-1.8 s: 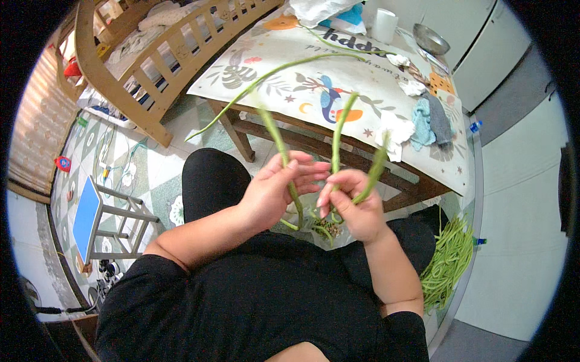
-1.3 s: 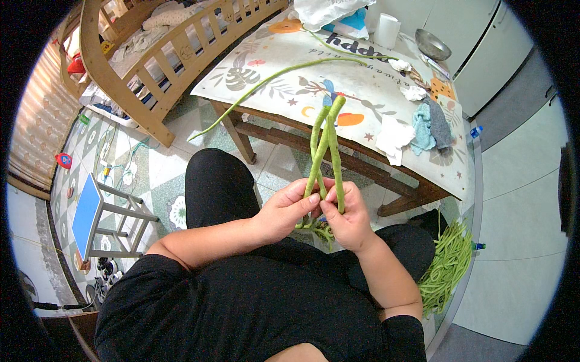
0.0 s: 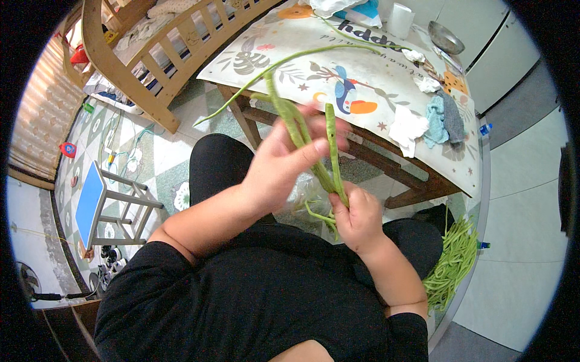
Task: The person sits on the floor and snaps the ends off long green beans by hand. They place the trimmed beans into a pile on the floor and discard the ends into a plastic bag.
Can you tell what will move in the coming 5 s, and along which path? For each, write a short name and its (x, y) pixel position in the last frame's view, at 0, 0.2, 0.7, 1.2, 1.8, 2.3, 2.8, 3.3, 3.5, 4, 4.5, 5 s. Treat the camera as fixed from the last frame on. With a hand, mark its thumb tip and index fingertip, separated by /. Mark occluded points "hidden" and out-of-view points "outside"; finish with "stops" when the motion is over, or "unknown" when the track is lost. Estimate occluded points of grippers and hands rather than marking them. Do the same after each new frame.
bunch of long green beans: (322, 167) (330, 166) (333, 172) (336, 172) (335, 181) (356, 160) (331, 160) (324, 152) (341, 135) (397, 193) (391, 194) (390, 186)
left hand: (320, 140)/(315, 107) (294, 120)/(268, 69) (305, 152)/(329, 140) (314, 171)/(338, 157) (316, 163)/(330, 158) (310, 132)/(321, 124) (315, 138)/(323, 111) (318, 123)/(307, 113) (311, 102)/(314, 94) (331, 179)/(337, 183) (326, 189)/(330, 190) (315, 175)/(327, 171)
right hand: (331, 198)/(335, 186) (341, 192)/(346, 180) (344, 191)/(349, 176) (354, 188)/(358, 170) (344, 192)/(348, 176) (364, 179)/(365, 171) (350, 185)/(338, 190) (327, 200)/(327, 192) (347, 183)/(345, 191) (450, 152)/(437, 158) stops

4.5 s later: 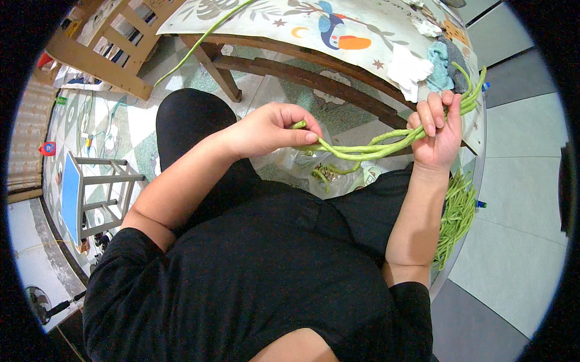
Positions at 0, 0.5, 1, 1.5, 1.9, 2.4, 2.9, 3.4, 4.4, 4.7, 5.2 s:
bunch of long green beans: (394, 145) (392, 135) (403, 161) (421, 149) (439, 168) (502, 210) (512, 254) (462, 249) hidden hidden hidden
left hand: (314, 138)/(319, 139) (299, 122)/(314, 116) (311, 136)/(319, 135) (320, 137)/(335, 139) (310, 134)/(317, 133) (328, 178)/(330, 182) (301, 151)/(300, 151) (313, 159)/(313, 164) (315, 160)/(315, 163) (335, 170)/(328, 175) (259, 9)/(256, 3)
right hand: (461, 99)/(449, 104) (465, 100)/(450, 105) (503, 126)/(499, 137) (522, 151)/(517, 162) (535, 181)/(526, 197) (552, 244)/(547, 253) (543, 277)/(538, 279) (487, 226)/(482, 232) (475, 213)/(479, 215) (464, 220)/(468, 220) (423, 144)/(420, 135)

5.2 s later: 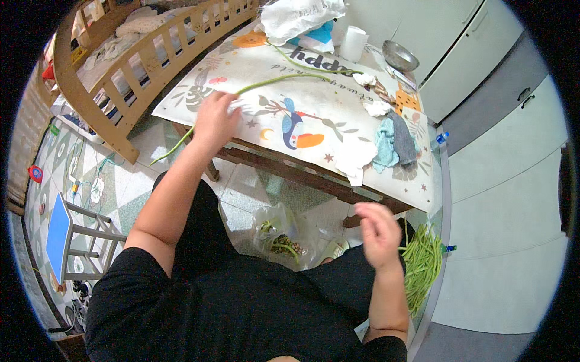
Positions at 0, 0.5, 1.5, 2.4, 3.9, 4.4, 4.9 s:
long green bean: (245, 90) (228, 106) (274, 152) (360, 209) (368, 181) (358, 169) (342, 164)
shorter green bean: (304, 65) (304, 65) (304, 65) (304, 65) (320, 69) (328, 106) (339, 180)
left hand: (237, 110)/(235, 103) (178, 151)/(187, 153) (273, 242)/(279, 252) (257, 227)/(262, 233) (312, 72)/(309, 70) (309, 100)/(308, 96) (293, 208)/(293, 206)
right hand: (366, 220)/(363, 213) (318, 219)/(312, 218) (287, 198)/(276, 189) (416, 169)/(402, 164) (360, 197)/(353, 195) (357, 177)/(344, 173) (322, 192)/(310, 191)

